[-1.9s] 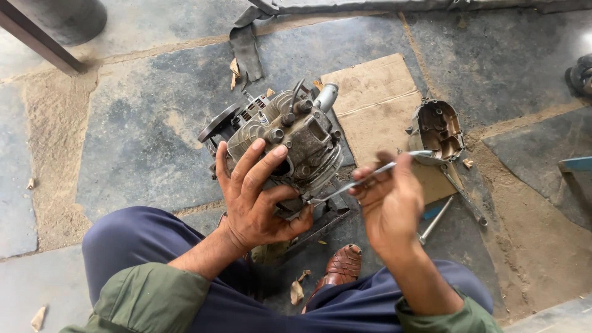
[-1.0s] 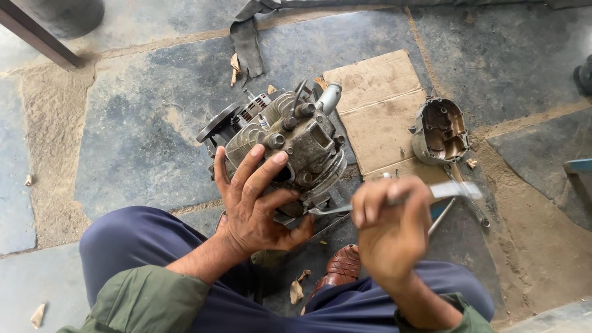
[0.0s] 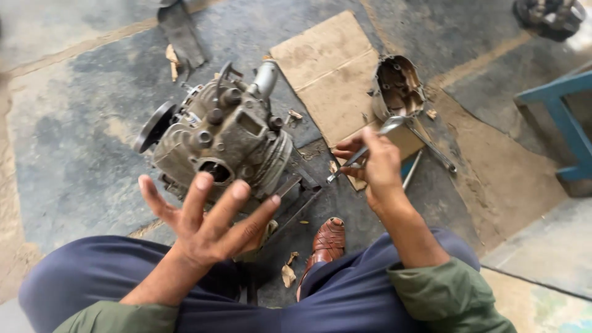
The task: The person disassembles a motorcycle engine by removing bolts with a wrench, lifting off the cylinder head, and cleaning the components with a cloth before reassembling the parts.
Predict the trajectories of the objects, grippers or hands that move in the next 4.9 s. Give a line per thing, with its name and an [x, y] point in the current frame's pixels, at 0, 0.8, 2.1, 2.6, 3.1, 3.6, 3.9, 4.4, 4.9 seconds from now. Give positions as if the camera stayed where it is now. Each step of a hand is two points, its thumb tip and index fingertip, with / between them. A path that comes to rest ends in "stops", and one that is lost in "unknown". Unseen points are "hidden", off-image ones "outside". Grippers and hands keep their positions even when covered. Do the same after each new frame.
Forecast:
steel ring wrench: [364, 151] [303, 228] stops
small engine bolt: hidden [287, 186] [257, 200] [254, 200] [256, 198] [256, 203] [259, 203] [258, 199] [329, 180]
left hand: [272, 214]/[271, 202] [287, 285]/[292, 275] [254, 284]/[263, 262] [251, 285]/[263, 260] [252, 283]/[263, 259] [263, 284]/[269, 265] [265, 281]/[269, 266] [265, 284]/[266, 267] [258, 276]/[266, 266]
right hand: [371, 128]/[354, 140] [289, 188]/[291, 181] [255, 213]/[265, 194] [256, 207]/[262, 196] [259, 206]/[261, 191] [256, 215]/[268, 192] [258, 215]/[270, 195] [260, 205]/[268, 194] [334, 163]/[340, 157]

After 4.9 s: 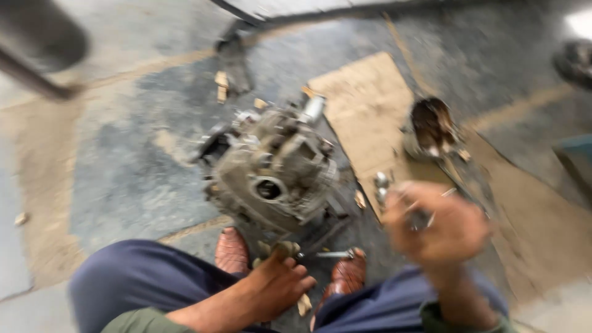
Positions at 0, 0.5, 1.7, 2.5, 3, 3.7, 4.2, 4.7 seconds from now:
long offset ring wrench: hidden hidden [415, 283] [450, 283] hidden hidden [471, 190] [414, 152]
small engine bolt: [371, 208] [395, 204] hidden hidden hidden hidden hidden hidden
left hand: [292, 294]/[301, 285] [292, 283]/[309, 273] [282, 282]/[300, 256] [303, 276]/[323, 257] [304, 275]/[329, 260] [304, 278]/[322, 261] [354, 286]/[367, 269] [350, 189]/[352, 167]
right hand: [396, 192]/[405, 187] [397, 200]/[402, 198] [420, 291]/[422, 294] [416, 275]/[416, 283] [373, 177]/[374, 175] [372, 174]/[375, 182] [469, 173]/[464, 187] [469, 108]/[439, 134]

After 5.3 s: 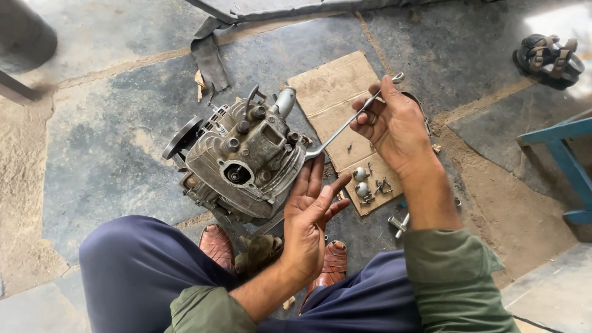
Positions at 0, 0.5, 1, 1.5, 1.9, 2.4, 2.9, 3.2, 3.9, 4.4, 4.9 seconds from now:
long offset ring wrench: [354, 117] [367, 165] outside outside [354, 189] [360, 148] [348, 132] [367, 133] [348, 145] [318, 155] [323, 146]
left hand: [325, 186]/[314, 151] [303, 178]/[319, 160] [310, 188]/[321, 185] [318, 194]/[332, 185] [331, 195]/[336, 187] [303, 165]/[321, 159] [306, 166]/[319, 155] [308, 167]/[320, 160] [305, 166]/[317, 158] [314, 168]/[318, 156] [308, 167]/[306, 162]
right hand: [391, 79]/[374, 93] [350, 163]/[342, 157] outside outside [341, 203]/[337, 191] [385, 145]/[386, 135] [367, 110]/[360, 118] [378, 119]/[365, 119] [322, 163]/[318, 149] [316, 163]/[308, 153] [325, 156]/[309, 145]

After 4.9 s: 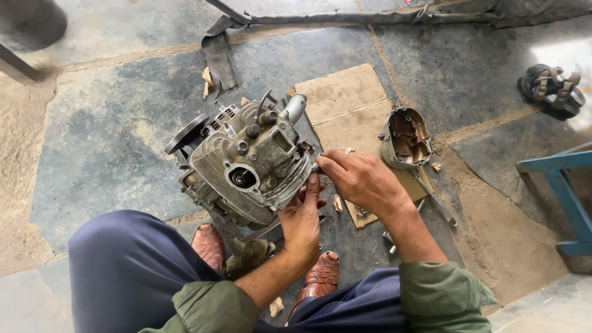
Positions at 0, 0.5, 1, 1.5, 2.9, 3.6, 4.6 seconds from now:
long offset ring wrench: [332, 160] [317, 159] [334, 149] [407, 144] [404, 176] [403, 173] [443, 269]
left hand: [315, 180]/[314, 174] [315, 176]/[310, 173] [317, 175]/[321, 159] [336, 190]/[341, 180] [327, 196]/[354, 204] [331, 202]/[337, 185] [319, 215]/[318, 202]
right hand: [334, 170]/[319, 158] [321, 167]/[318, 154] [343, 133]/[330, 136] [420, 124]/[408, 118] [433, 154]/[401, 159] [440, 152]/[410, 162] [434, 262]/[427, 270]

